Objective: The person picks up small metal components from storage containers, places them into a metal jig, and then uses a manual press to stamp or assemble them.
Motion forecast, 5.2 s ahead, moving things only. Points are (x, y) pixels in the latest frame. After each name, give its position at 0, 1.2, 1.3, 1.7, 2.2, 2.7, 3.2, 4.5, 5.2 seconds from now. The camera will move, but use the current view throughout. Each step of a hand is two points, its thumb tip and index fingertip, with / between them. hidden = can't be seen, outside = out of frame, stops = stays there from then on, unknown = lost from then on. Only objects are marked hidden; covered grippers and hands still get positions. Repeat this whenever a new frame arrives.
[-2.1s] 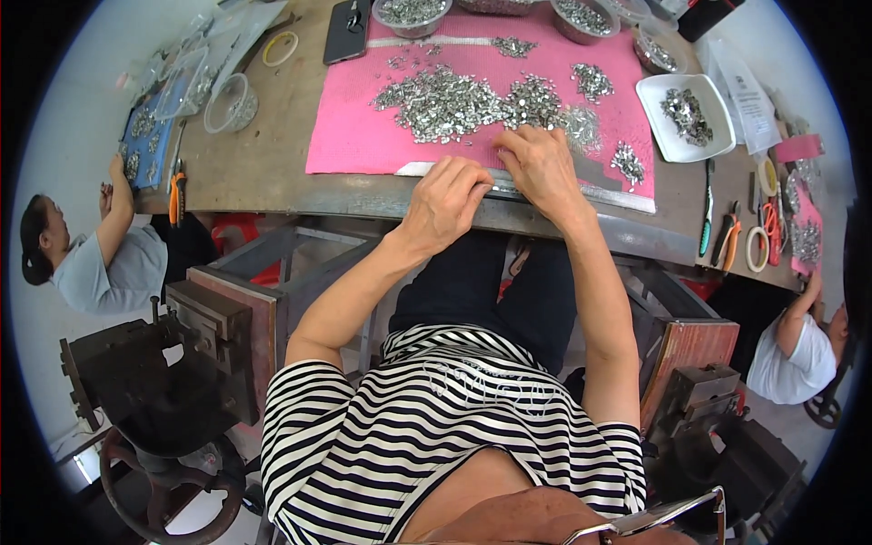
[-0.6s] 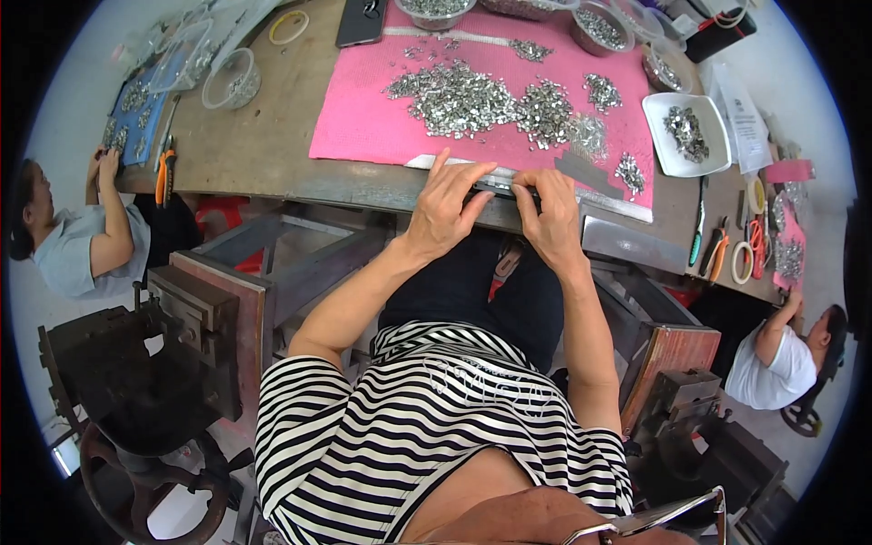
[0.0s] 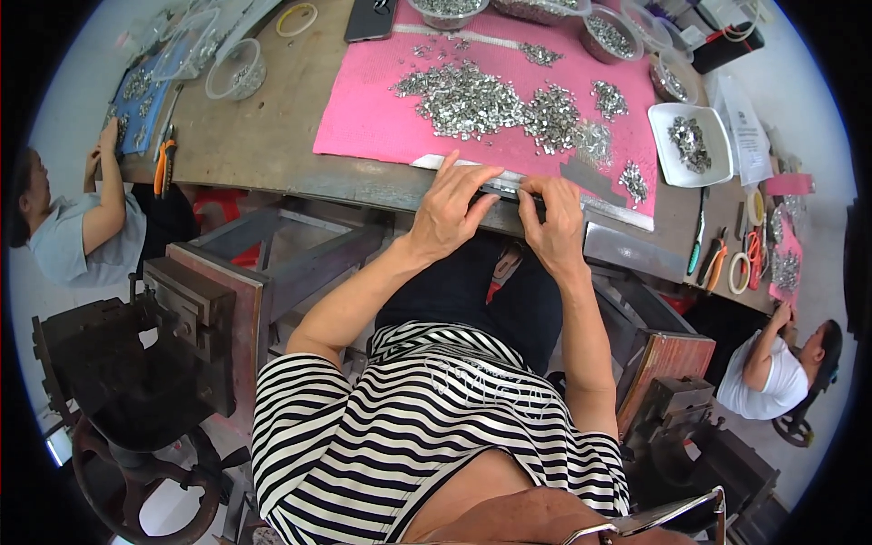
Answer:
long hinged metal jig: (504, 192) (514, 193) (516, 193) stops
left hand: (490, 198)/(497, 170) (501, 192)/(503, 182) (504, 189)/(504, 182) (444, 123)/(442, 118) (479, 138)/(479, 135) (411, 83)/(410, 75) (470, 133)/(470, 126) (469, 152)/(469, 146) (514, 190)/(514, 185)
right hand: (524, 194)/(527, 189) (529, 198)/(526, 191) (530, 198)/(528, 189) (533, 186)/(533, 179) (504, 143)/(502, 139) (490, 139)/(492, 136) (507, 147)/(507, 143) (532, 157)/(533, 150) (532, 195)/(538, 191)

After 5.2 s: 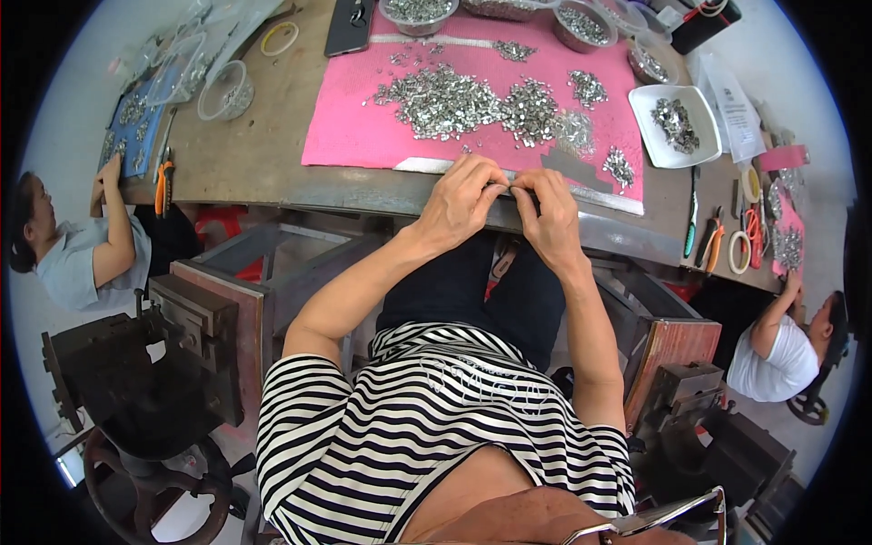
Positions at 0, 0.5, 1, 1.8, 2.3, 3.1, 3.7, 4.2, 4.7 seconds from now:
long hinged metal jig: (507, 191) (506, 185) (499, 181) (499, 181) (499, 181) (522, 191) (508, 189) (534, 193) (528, 189)
left hand: (498, 186)/(497, 181) (494, 189)/(497, 178) (493, 146)/(492, 145) (463, 152)/(475, 145) (507, 180)/(508, 173) (508, 197)/(512, 186) (462, 146)/(463, 141) (520, 188)/(521, 184) (520, 193)/(520, 184)
right hand: (517, 189)/(522, 184) (522, 187)/(525, 182) (501, 145)/(500, 144) (490, 149)/(495, 145) (523, 155)/(525, 152) (537, 181)/(540, 176) (531, 193)/(526, 187) (570, 181)/(570, 173) (532, 164)/(533, 154)

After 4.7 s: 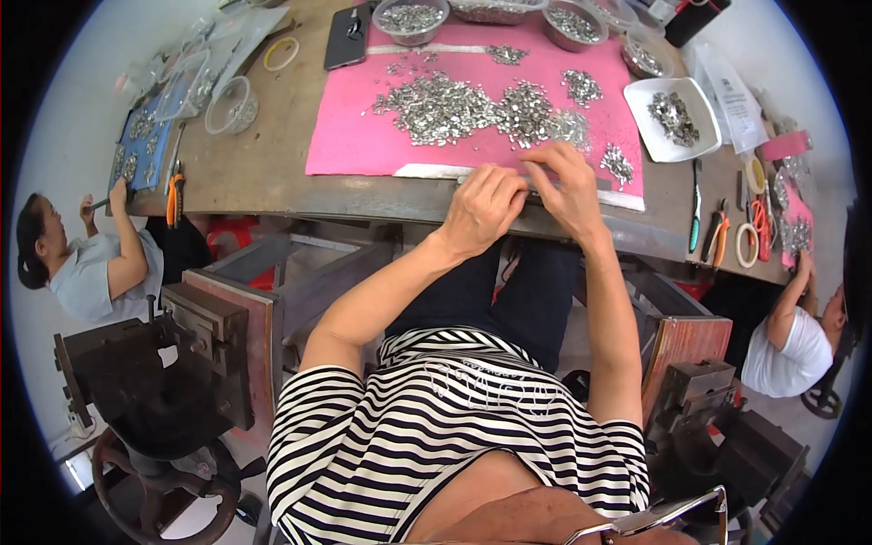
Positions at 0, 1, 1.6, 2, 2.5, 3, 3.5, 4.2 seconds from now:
long hinged metal jig: (526, 189) (520, 195) (490, 182) (501, 190) (692, 387) (686, 395) (694, 400) (699, 406)
left hand: (519, 194)/(518, 186) (517, 200)/(512, 178) (452, 187)/(445, 153) (452, 177)/(455, 157) (695, 344)/(711, 341) (706, 383)/(714, 381) (658, 416)/(702, 385) (665, 420)/(708, 394)
right hand: (529, 165)/(529, 155) (540, 190)/(543, 186) (528, 214)/(538, 173) (536, 244)/(557, 208) (658, 418)/(676, 424) (665, 409)/(676, 423) outside outside

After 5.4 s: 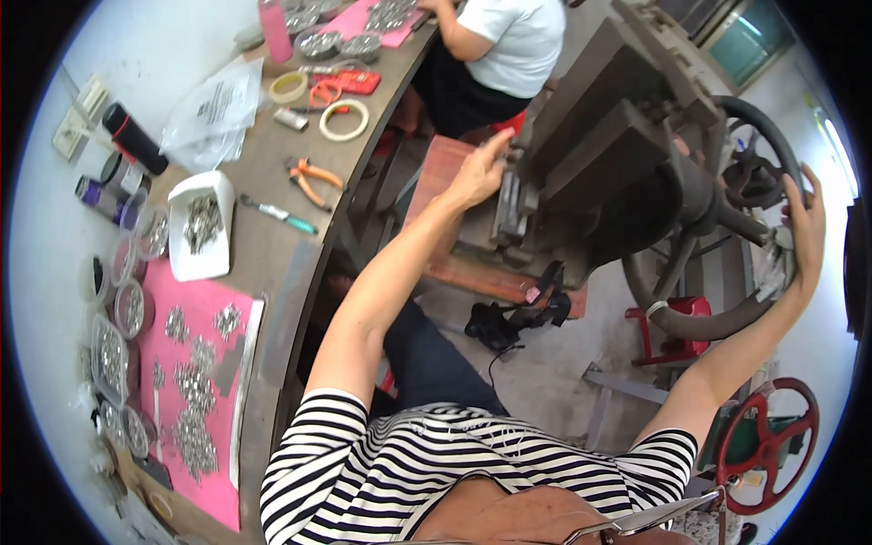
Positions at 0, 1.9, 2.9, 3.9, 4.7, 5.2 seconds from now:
long hinged metal jig: (511, 202) (256, 395) (250, 419) (257, 416) (261, 424) (253, 421)
left hand: (497, 166)/(505, 137) (261, 412)/(245, 406) (268, 442)/(265, 445) unknown
right hand: (786, 175)/(797, 164) (271, 388)/(240, 368) (264, 386)/(243, 370) (273, 384)/(252, 368) (273, 396)/(252, 380) (266, 389)/(245, 372)

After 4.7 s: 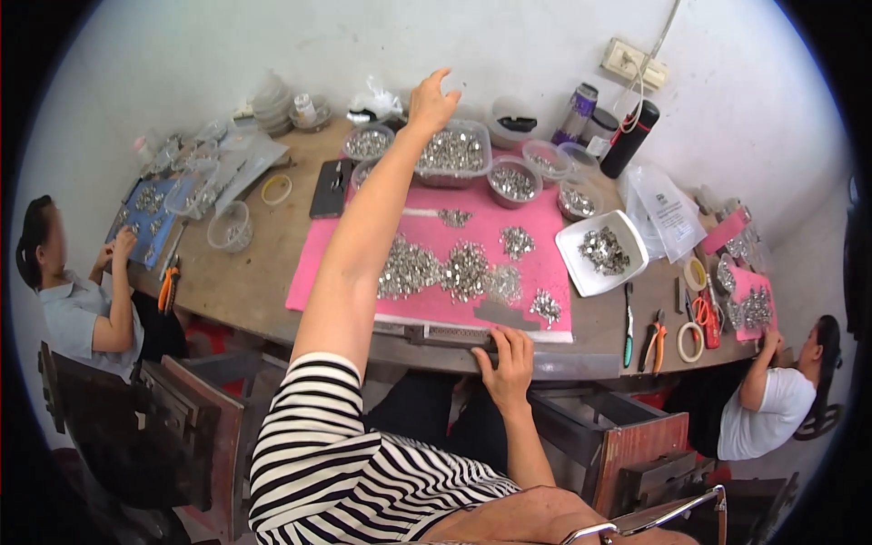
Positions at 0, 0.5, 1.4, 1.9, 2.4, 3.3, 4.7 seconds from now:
long hinged metal jig: (443, 337) (443, 327) (447, 329) (443, 327) (441, 326) (494, 332) (441, 331)
left hand: (452, 81)/(447, 74) (426, 246)/(425, 243) (455, 298)/(452, 299) (435, 318)/(436, 313) (431, 317)/(430, 304) (486, 345)/(494, 323) (441, 342)/(434, 314)
right hand: (476, 349)/(494, 329) (484, 341)/(503, 322) (484, 343)/(503, 322) (484, 343)/(503, 322) (483, 343)/(502, 322) (514, 344)/(528, 321) (455, 317)/(458, 314)

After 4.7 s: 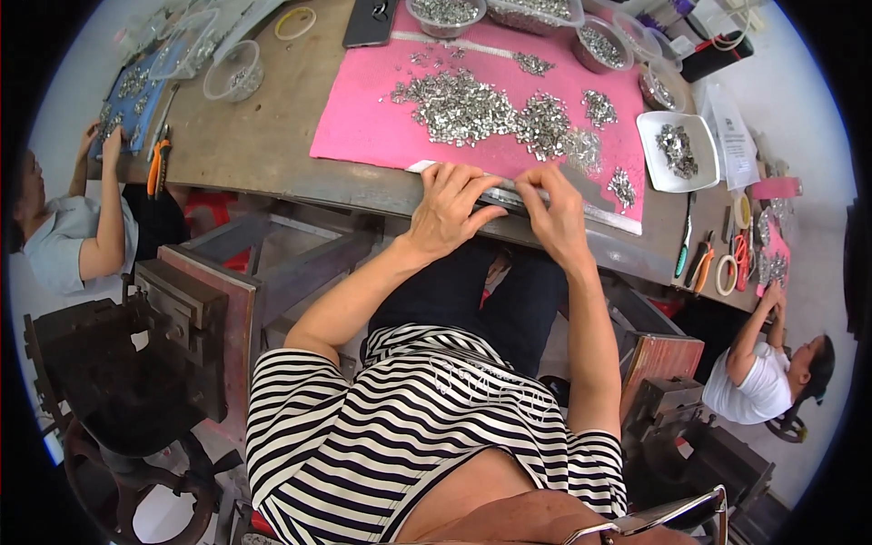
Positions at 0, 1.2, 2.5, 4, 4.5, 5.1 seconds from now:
long hinged metal jig: (501, 199) (526, 206) (660, 407) (659, 419) (659, 416) (665, 405)
left hand: (498, 212)/(495, 177) (497, 212)/(503, 187) (679, 388)/(687, 393) (639, 431)/(675, 412) (679, 408)/(695, 412) (657, 400)/(669, 396)
right hand: (520, 185)/(524, 181) (570, 214)/(574, 193) (635, 404)/(638, 428) outside unknown

